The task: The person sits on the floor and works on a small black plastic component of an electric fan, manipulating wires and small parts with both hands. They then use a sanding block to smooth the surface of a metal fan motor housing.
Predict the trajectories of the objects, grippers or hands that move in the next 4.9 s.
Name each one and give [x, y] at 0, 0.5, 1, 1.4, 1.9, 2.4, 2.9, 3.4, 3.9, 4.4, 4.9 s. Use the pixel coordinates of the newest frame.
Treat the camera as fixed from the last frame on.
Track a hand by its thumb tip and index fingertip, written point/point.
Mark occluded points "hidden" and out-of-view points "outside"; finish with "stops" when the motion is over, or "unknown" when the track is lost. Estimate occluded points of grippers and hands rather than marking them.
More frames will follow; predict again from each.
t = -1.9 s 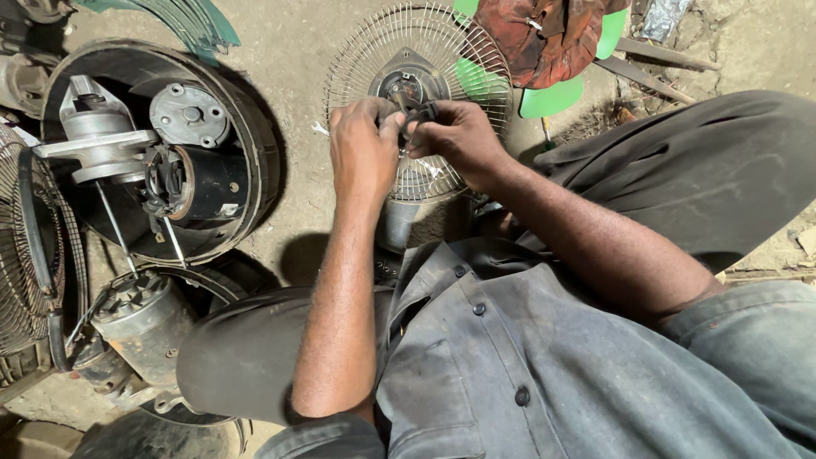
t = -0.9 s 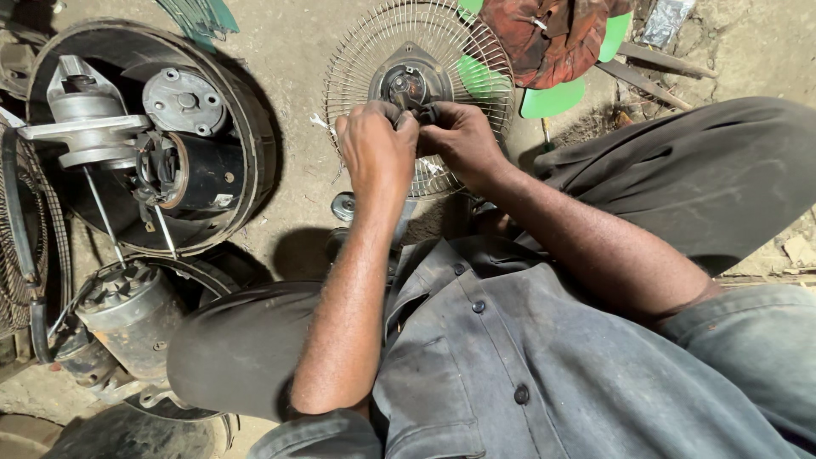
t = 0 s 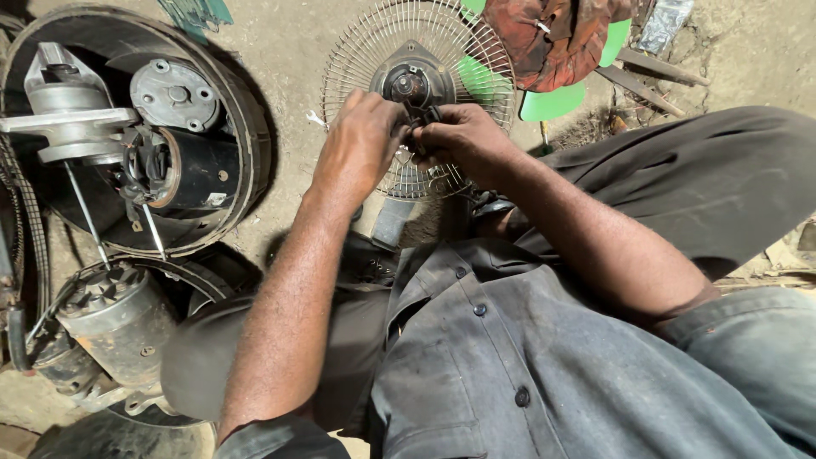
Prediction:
small black plastic brush holder: [418, 125] [418, 125] [422, 125] [425, 124] [429, 115] [431, 113] [432, 113] [428, 121] [428, 113] [431, 113] [435, 113]
left hand: [401, 132]/[398, 119] [391, 127]/[392, 128] [411, 127]/[398, 126] [402, 117]/[398, 103] [411, 106]/[404, 80] [417, 108]/[399, 84] [419, 110]/[405, 91] [412, 119]/[410, 100] [415, 112]/[408, 97] [415, 114]/[408, 91] [409, 109]/[406, 89]
right hand: [419, 129]/[413, 134] [417, 127]/[411, 131] [413, 124]/[412, 128] [424, 122]/[417, 124] [430, 102]/[421, 113] [432, 101]/[429, 111] [434, 103]/[432, 110] [432, 111]/[425, 115] [427, 112]/[430, 117] [434, 104]/[433, 108] [441, 88]/[435, 101]

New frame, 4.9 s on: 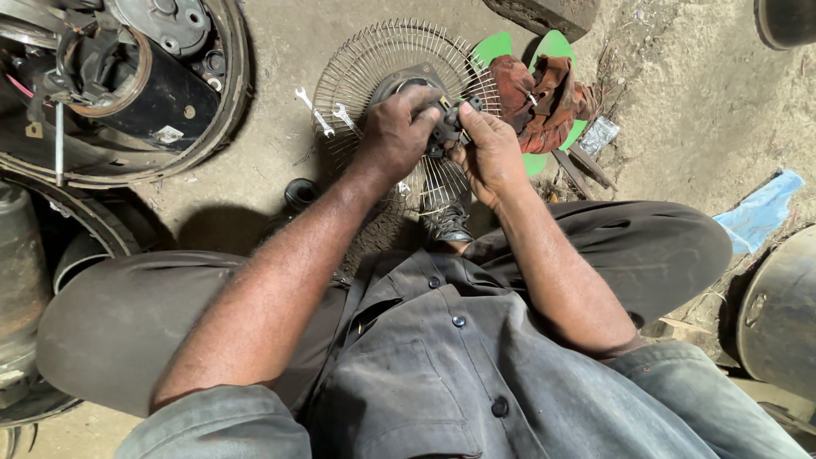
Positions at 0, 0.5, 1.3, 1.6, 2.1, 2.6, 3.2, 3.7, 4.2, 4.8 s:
left hand: [433, 111]/[437, 94] [438, 120]/[439, 114] [448, 124]/[451, 120] [448, 126]/[446, 128] [445, 130]/[447, 127] [444, 136]/[448, 126] [447, 122]/[446, 115] [433, 107]/[427, 92] [440, 124]/[427, 78] [439, 114]/[439, 62]
right hand: [467, 107]/[455, 116] [489, 96]/[460, 110] [487, 103]/[463, 118] [488, 104]/[463, 119] [484, 108]/[454, 117] [477, 107]/[452, 120] [481, 104]/[459, 118] [497, 100]/[467, 118] [502, 100]/[474, 117] [463, 107]/[443, 121]

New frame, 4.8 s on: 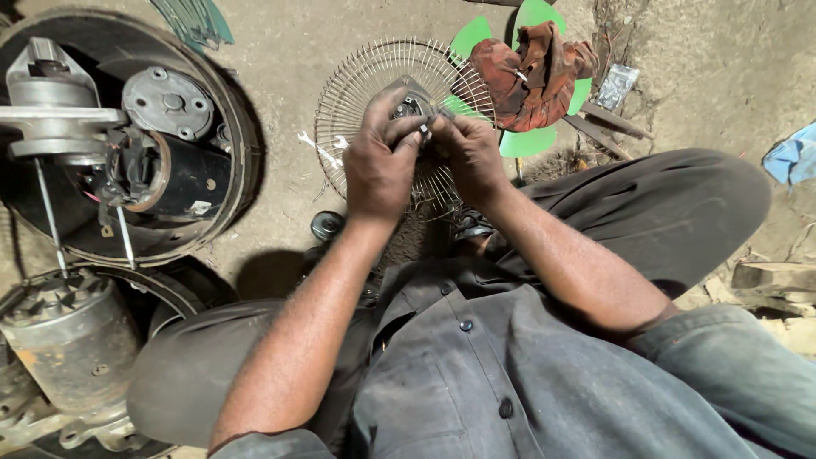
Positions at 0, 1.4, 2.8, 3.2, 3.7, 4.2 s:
small black plastic brush holder: [432, 129] [428, 137] [429, 139] [426, 143] [430, 151] [460, 138]
left hand: [415, 134]/[398, 88] [418, 151]/[416, 141] [420, 145]/[418, 132] [408, 141]/[414, 139] [414, 146]/[422, 145] [446, 123]/[459, 113]
right hand: [437, 118]/[426, 135] [431, 117]/[434, 152] [437, 121]/[425, 141] [436, 122]/[422, 138] [434, 117]/[426, 139] [461, 90]/[457, 107]

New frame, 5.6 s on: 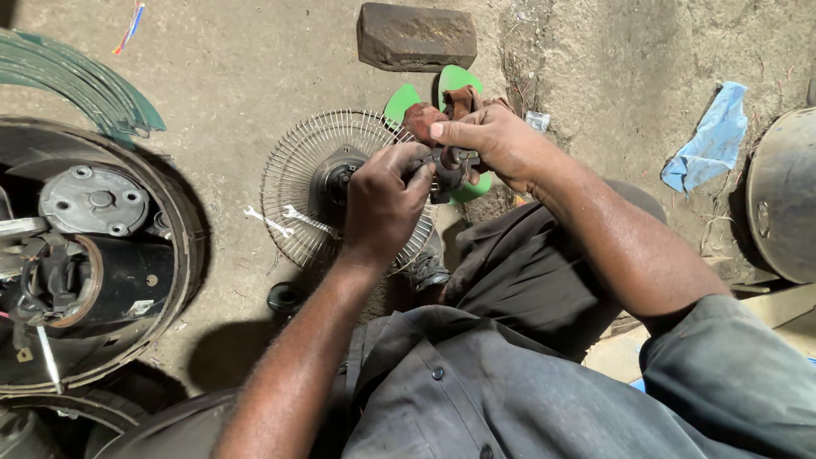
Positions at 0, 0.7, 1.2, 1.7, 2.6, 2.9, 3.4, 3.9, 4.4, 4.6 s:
small black plastic brush holder: [450, 167] [452, 171] [450, 170] [450, 174] [453, 162] [452, 154] [454, 156] [455, 153] [435, 145] [433, 146]
left hand: [430, 166]/[425, 153] [433, 174]/[433, 159] [430, 177]/[436, 155] [423, 172]/[435, 159] [432, 174]/[431, 146] [424, 167]/[423, 128] [438, 169]/[430, 147] [437, 165]/[437, 142] [421, 158]/[419, 139] [417, 159]/[417, 140]
right hand: [436, 130]/[439, 152] [430, 136]/[439, 161] [430, 136]/[434, 160] [428, 137]/[434, 161] [445, 134]/[440, 145] [450, 150]/[439, 137] [457, 134]/[441, 135] [482, 99]/[433, 116] [448, 127]/[429, 133] [441, 145]/[431, 139]

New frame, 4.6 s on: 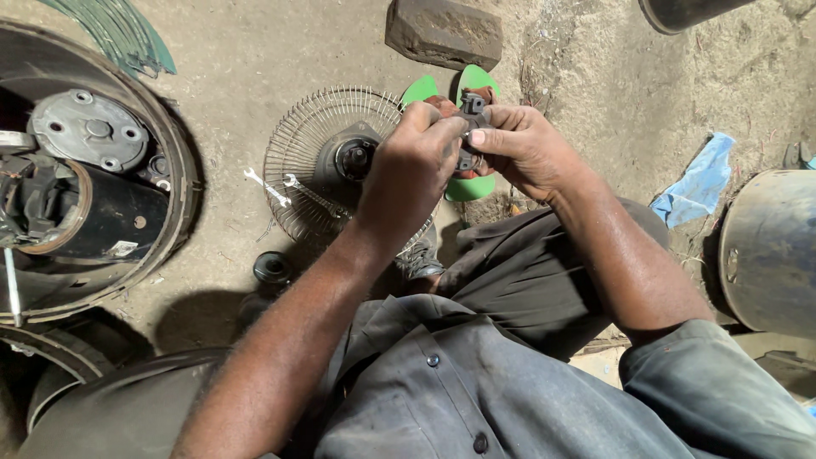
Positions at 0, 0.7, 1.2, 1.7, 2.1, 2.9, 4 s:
small black plastic brush holder: [471, 133] [465, 136] [456, 133] [454, 136] [447, 138] [444, 142] [444, 144]
left hand: [456, 140]/[462, 121] [446, 148]/[450, 121] [446, 145]/[447, 104] [443, 125]/[444, 112] [430, 126]/[429, 121] [426, 129]/[432, 127] [433, 132]/[429, 123]
right hand: [476, 134]/[465, 128] [467, 137]/[455, 132] [460, 132]/[458, 136] [459, 131]/[449, 132] [452, 133]/[441, 131] [446, 145]/[439, 141] [446, 145]/[441, 142]

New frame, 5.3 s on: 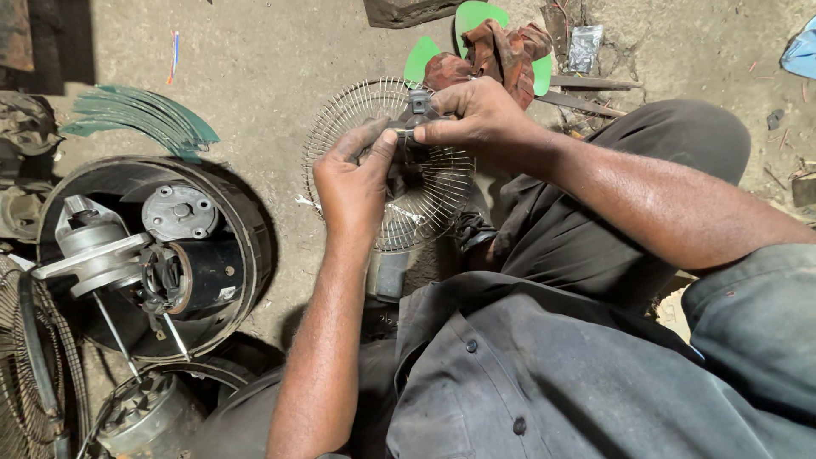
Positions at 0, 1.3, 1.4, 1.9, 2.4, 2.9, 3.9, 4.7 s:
small black plastic brush holder: [412, 130] [409, 137] [407, 134] [407, 139] [406, 138] [404, 143] [388, 143] [378, 128]
left hand: [391, 135]/[387, 122] [387, 136]/[387, 123] [386, 137]/[386, 124] [385, 139]/[386, 128] [383, 137]/[384, 129] [381, 141]/[380, 129] [370, 143]/[365, 128] [345, 148]/[342, 123]
right hand: [420, 135]/[419, 140] [417, 135]/[411, 139] [415, 135]/[413, 141] [416, 139]/[421, 146] [413, 140]/[418, 146] [411, 141]/[421, 148] [395, 129]/[387, 136] [393, 110]/[382, 115]

